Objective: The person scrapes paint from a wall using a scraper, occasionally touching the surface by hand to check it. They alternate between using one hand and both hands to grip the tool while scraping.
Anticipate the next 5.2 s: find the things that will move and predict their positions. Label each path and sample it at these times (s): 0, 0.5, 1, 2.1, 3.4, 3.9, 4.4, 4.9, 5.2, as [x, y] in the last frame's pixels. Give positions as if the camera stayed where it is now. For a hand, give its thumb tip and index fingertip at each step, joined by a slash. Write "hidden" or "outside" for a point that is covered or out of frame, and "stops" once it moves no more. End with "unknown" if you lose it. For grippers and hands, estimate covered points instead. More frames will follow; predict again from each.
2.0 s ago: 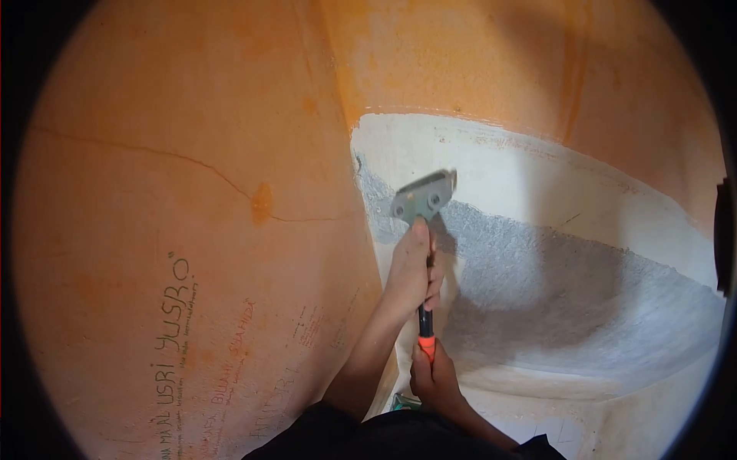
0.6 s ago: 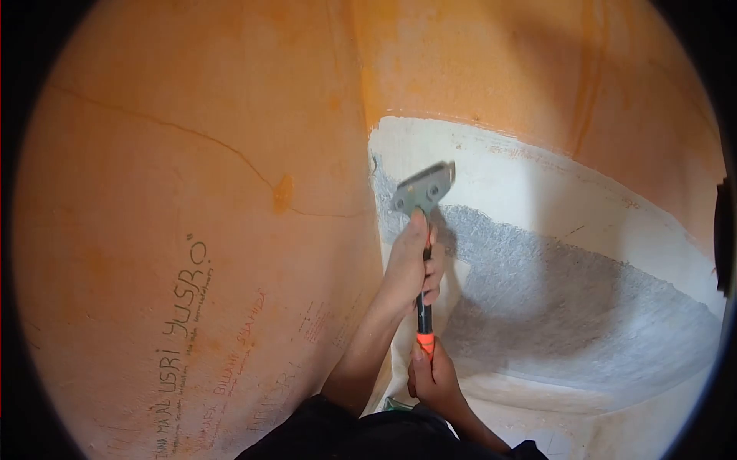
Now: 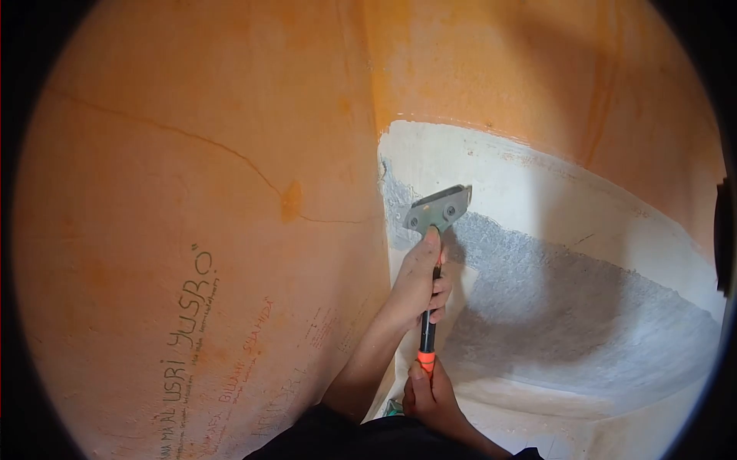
paint scraper with black and orange handle: [435, 278] [430, 271] [426, 269] [421, 245] [416, 222] [421, 212] [422, 232] [429, 232] [433, 279]
left hand: [428, 230]/[444, 260] [425, 227]/[439, 258] [418, 222]/[434, 255] [406, 195]/[432, 228] [392, 167]/[426, 202] [400, 169]/[432, 201] [403, 181]/[430, 214] [401, 184]/[436, 210] [414, 238]/[436, 262]
right hand: [410, 371]/[410, 373] [411, 360]/[410, 362] [410, 358]/[411, 358] [412, 353]/[414, 355] [413, 344]/[415, 343] [430, 333]/[428, 334] [427, 340]/[426, 339] [445, 336]/[445, 333] [433, 358]/[435, 356]

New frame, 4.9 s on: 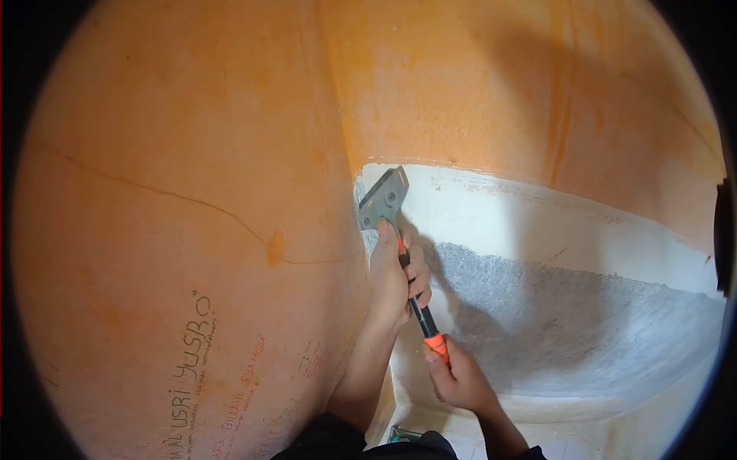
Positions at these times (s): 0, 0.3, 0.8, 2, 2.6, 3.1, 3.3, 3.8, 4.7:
paint scraper with black and orange handle: [405, 264] [416, 307] [415, 297] [416, 301] [413, 301] [414, 300] [415, 302] [415, 300] [410, 303]
left hand: [375, 223]/[410, 244] [394, 271]/[416, 291] [403, 260]/[418, 288] [405, 257]/[422, 285] [396, 260]/[419, 288] [395, 254]/[423, 279] stops
right hand: [430, 358]/[431, 356] [423, 380]/[425, 378] [406, 377]/[406, 378] [407, 382]/[408, 384] [402, 390]/[409, 387] [406, 383]/[412, 381] [404, 387]/[409, 385] [408, 383]/[411, 385] [413, 377]/[402, 388]

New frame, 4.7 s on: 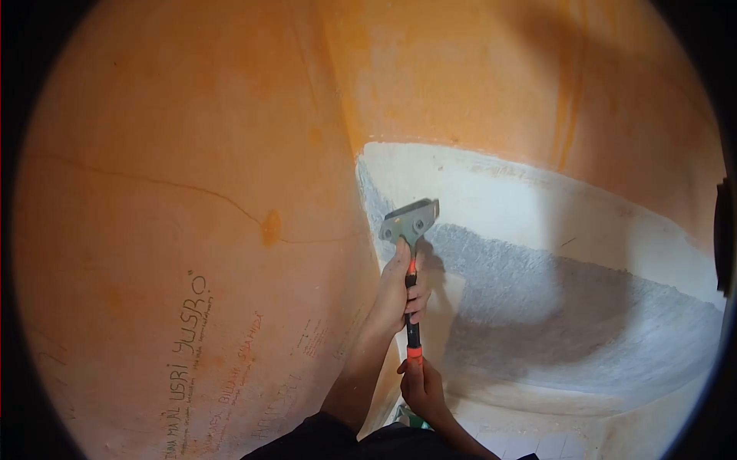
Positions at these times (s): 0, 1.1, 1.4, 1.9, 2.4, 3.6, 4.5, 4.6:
paint scraper with black and orange handle: [411, 286] [404, 269] [402, 264] [398, 254] [399, 255] [403, 248] [445, 292] [470, 308]
left hand: [395, 237]/[420, 263] [383, 225]/[412, 256] [382, 216]/[412, 249] [376, 203]/[409, 234] [376, 201]/[410, 233] [378, 195]/[411, 221] [428, 252]/[456, 275] [459, 270]/[480, 293]
right hand: [412, 362]/[401, 372] [403, 362]/[397, 369] [400, 362]/[398, 371] [405, 358]/[398, 367] [402, 359]/[394, 367] [415, 353]/[407, 362] [448, 371]/[438, 376] [469, 378]/[459, 379]

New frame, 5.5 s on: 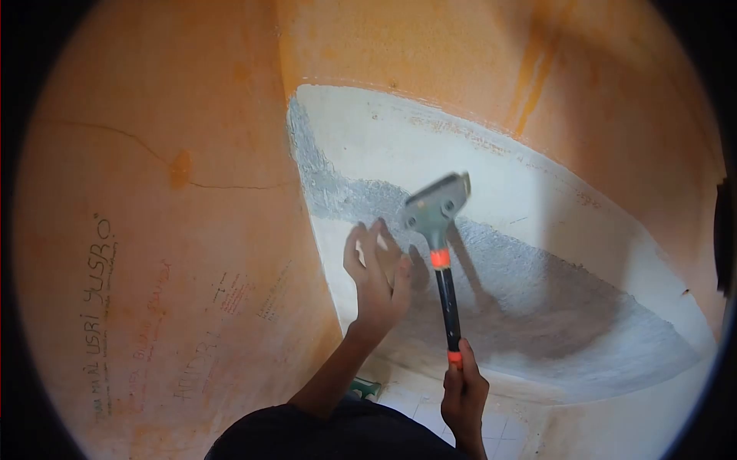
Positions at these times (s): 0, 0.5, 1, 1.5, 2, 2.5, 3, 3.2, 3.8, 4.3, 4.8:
paint scraper with black and orange handle: [443, 277] [447, 286] [435, 283] [433, 279] [433, 274] [432, 263] [423, 259] [425, 261] [413, 260] [419, 264] [415, 260]
left hand: [406, 262]/[375, 226] [413, 258]/[362, 225] [412, 257]/[366, 224] [411, 259]/[368, 225] [412, 258]/[368, 225] [400, 257]/[352, 221] [403, 250]/[337, 214] [401, 252]/[339, 216] [400, 237]/[431, 249] [414, 239]/[430, 268] [407, 235]/[429, 261]
right hand: [450, 369]/[458, 345] [442, 373]/[455, 349] [428, 372]/[443, 348] [432, 371]/[444, 346] [434, 367]/[448, 340] [436, 366]/[452, 337] [430, 361]/[443, 331] [431, 363]/[444, 332] [423, 359]/[434, 330] [423, 368]/[436, 332] [422, 367]/[436, 329]

